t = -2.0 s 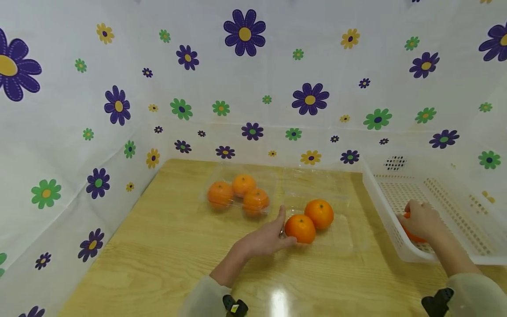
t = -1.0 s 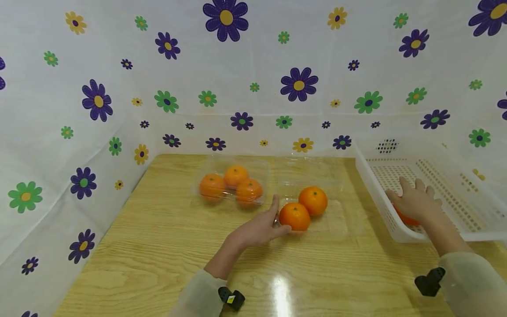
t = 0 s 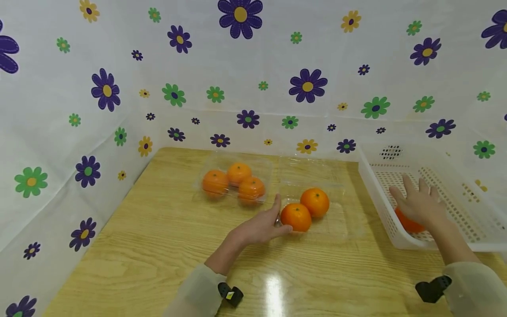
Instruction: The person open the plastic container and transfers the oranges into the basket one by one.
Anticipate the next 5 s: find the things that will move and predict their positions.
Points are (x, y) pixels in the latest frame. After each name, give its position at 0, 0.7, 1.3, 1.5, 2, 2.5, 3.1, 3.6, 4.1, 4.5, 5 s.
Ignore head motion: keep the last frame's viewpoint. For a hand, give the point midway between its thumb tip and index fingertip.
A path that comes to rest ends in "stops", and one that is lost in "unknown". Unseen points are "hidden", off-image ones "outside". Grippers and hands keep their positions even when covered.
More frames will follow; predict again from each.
right hand: (381, 178) (358, 173) (324, 187) (315, 192) (302, 199) (299, 203) (299, 203) (298, 203) (299, 204) (299, 206) (300, 209)

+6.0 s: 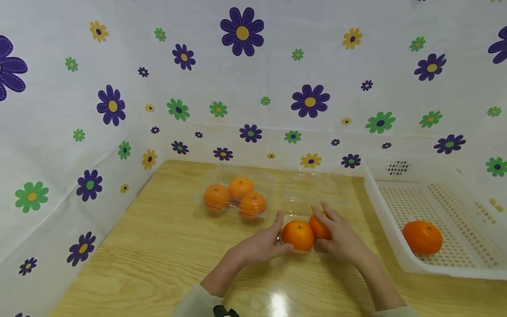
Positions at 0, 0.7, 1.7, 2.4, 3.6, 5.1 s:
orange: (322, 225) (323, 225) (324, 221) (340, 206) (397, 199) (423, 205)
right hand: (303, 219) (304, 221) (309, 214) (319, 205) (370, 201) (402, 194)

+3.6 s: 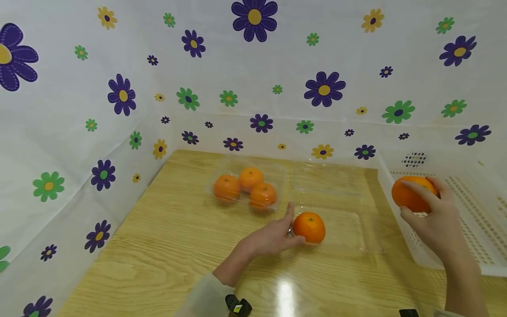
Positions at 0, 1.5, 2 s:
orange: (414, 194) (442, 200) (473, 206)
right hand: (385, 195) (420, 188) (447, 192)

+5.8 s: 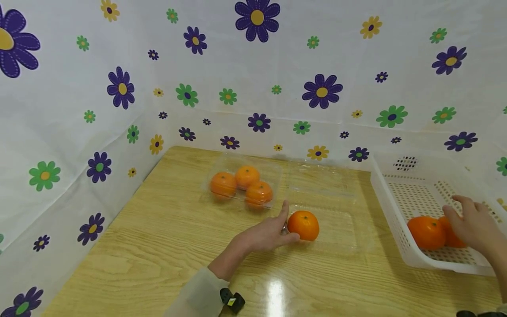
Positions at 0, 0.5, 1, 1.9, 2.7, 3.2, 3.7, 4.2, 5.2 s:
right hand: (432, 197) (411, 182) (385, 178) (347, 189) (299, 205) (288, 210) (288, 212) (288, 213) (294, 212)

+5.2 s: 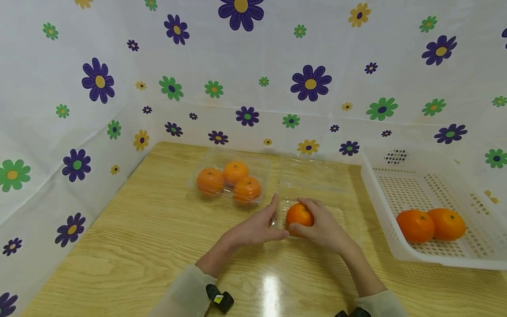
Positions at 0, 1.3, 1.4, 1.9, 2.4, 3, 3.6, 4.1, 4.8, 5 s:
orange: (300, 217) (311, 214) (311, 213) (311, 212) (312, 209) (319, 198) (347, 183) (389, 169) (410, 179) (408, 183)
right hand: (283, 208) (287, 209) (287, 209) (288, 209) (289, 205) (295, 197) (321, 182) (358, 168) (379, 174) (376, 178)

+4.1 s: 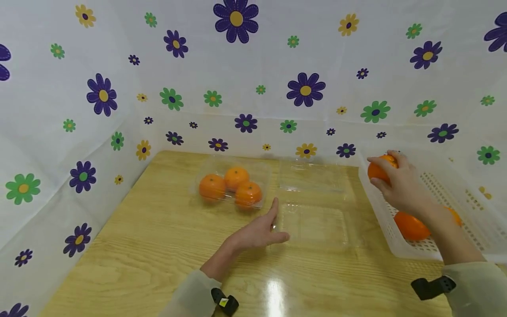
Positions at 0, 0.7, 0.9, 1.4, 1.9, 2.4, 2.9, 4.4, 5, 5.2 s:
orange: (383, 170) (405, 179) (403, 182) (395, 189) (393, 195) (395, 198) (395, 198) (400, 201) stops
right hand: (354, 170) (375, 174) (372, 179) (366, 185) (365, 192) (367, 192) (367, 188) (371, 179) (354, 176) (345, 178)

